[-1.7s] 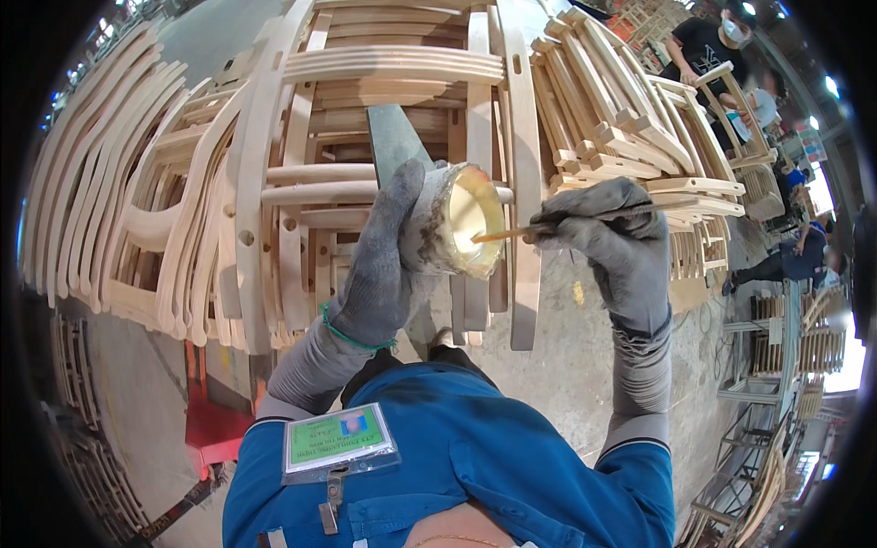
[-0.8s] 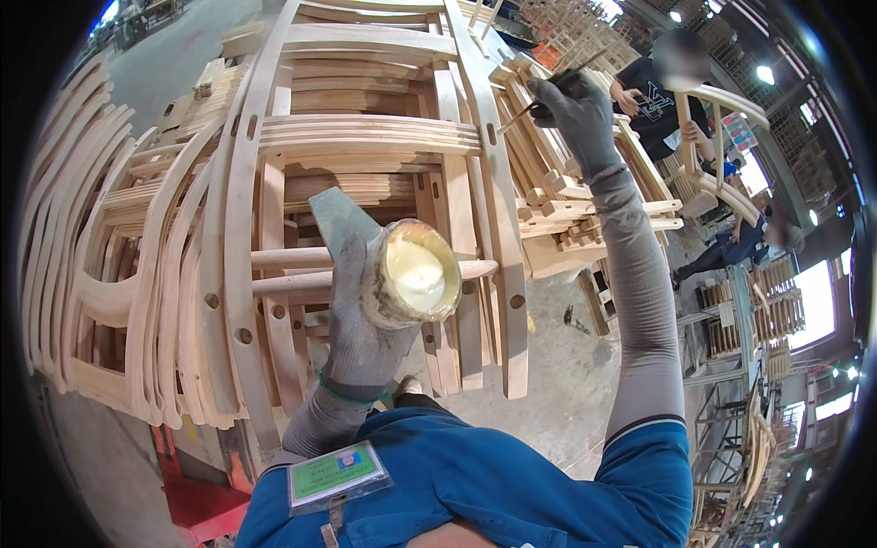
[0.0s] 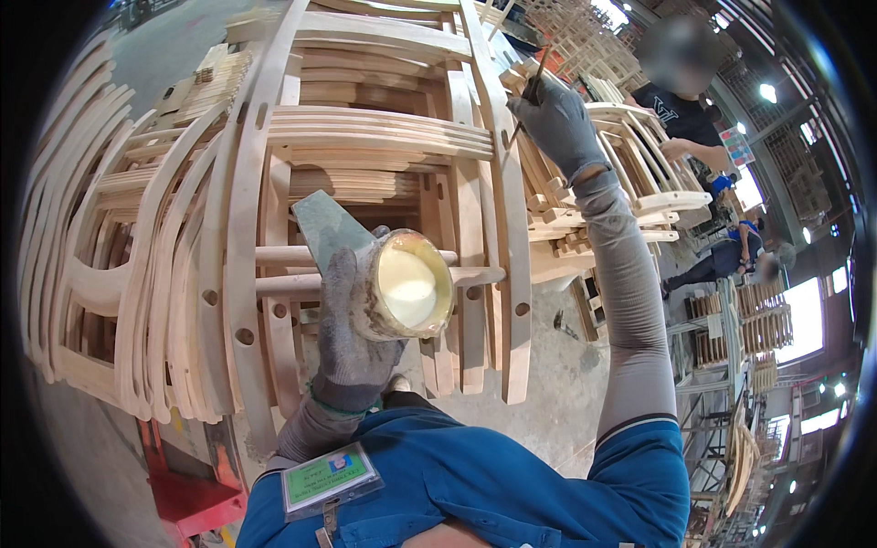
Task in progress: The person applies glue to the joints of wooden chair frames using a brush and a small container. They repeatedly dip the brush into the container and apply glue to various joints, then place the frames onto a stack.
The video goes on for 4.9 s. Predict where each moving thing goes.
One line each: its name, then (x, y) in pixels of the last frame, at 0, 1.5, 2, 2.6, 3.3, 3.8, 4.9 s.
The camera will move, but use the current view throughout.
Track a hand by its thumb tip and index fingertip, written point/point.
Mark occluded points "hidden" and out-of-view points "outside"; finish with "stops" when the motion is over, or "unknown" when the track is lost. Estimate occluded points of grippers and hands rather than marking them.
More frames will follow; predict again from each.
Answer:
small round glue container: (404, 285) (263, 352) (178, 367) (168, 363) (207, 335) (231, 371) (166, 424)
thin wooden glue brush: (530, 93) (295, 262) (316, 31) (305, 39) (272, 217) (262, 255) (216, 298)
flat gray-green scraper: (330, 229) (174, 335) (110, 357) (102, 352) (127, 325) (147, 358) (109, 423)
left hand: (334, 264)/(391, 235) (185, 353)/(230, 293) (122, 389)/(140, 329) (126, 396)/(134, 341) (159, 373)/(160, 310) (182, 391)/(197, 320) (124, 445)/(132, 396)
right hand: (512, 95)/(523, 91) (342, 201)/(314, 210) (306, 16)/(310, 22) (284, 49)/(292, 48) (265, 237)/(253, 208) (292, 207)/(269, 224) (216, 346)/(227, 326)

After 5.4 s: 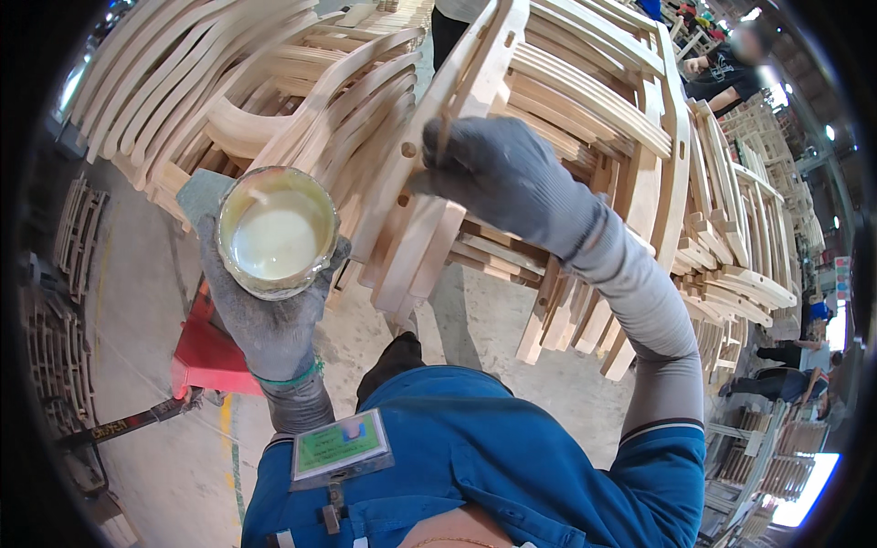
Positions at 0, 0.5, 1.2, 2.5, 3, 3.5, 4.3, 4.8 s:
small round glue container: (277, 232) (605, 347) (734, 412) (773, 275) (762, 257) stops
thin wooden glue brush: (441, 145) (745, 338) (756, 461) (777, 314) (786, 298) (778, 272) (792, 287) (777, 271)
flat gray-green scraper: (204, 199) (609, 289) (753, 376) (777, 243) (763, 224) stops
left hand: (204, 240)/(256, 189) (586, 345)/(614, 293) (745, 387)/(748, 396) (773, 269)/(773, 253) (761, 238)/(762, 238) unknown
right hand: (431, 176)/(443, 163) (757, 342)/(759, 334) (752, 456)/(759, 454) (779, 320)/(781, 319) (786, 293)/(785, 294) (774, 269)/(773, 272) (789, 283)/(791, 281) (785, 275)/(780, 271)

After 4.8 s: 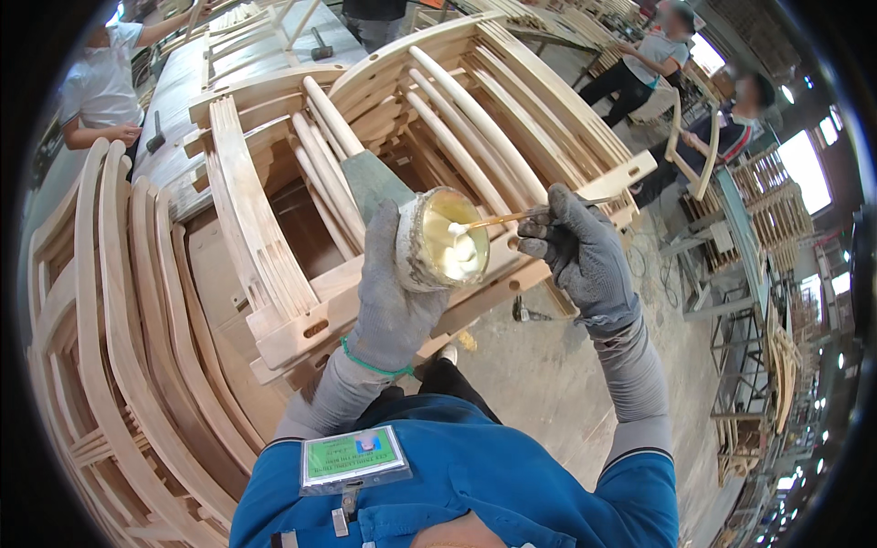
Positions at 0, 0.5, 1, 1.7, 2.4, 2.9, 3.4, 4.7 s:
small round glue container: (443, 240) (367, 208) (344, 222) (336, 224) (419, 149) (445, 148) (412, 173) (399, 177)
thin wooden glue brush: (534, 212) (407, 15) (366, 21) (363, 21) (484, 74) (493, 90) outside (506, 2)
flat gray-green scraper: (375, 185) (288, 193) (261, 221) (253, 224) (333, 129) (373, 122) (340, 150) (326, 157)
left hand: (374, 211)/(430, 194) (301, 218)/(340, 181) (296, 245)/(299, 208) (275, 246)/(297, 204) (356, 150)/(395, 124) (382, 145)/(416, 122) (355, 175)/(384, 148) (340, 183)/(368, 153)
right hand: (567, 199)/(544, 200) outside/(407, 2) (347, 30)/(358, 26) (358, 27)/(363, 21) (490, 70)/(478, 65) (506, 63)/(492, 75) outside outside

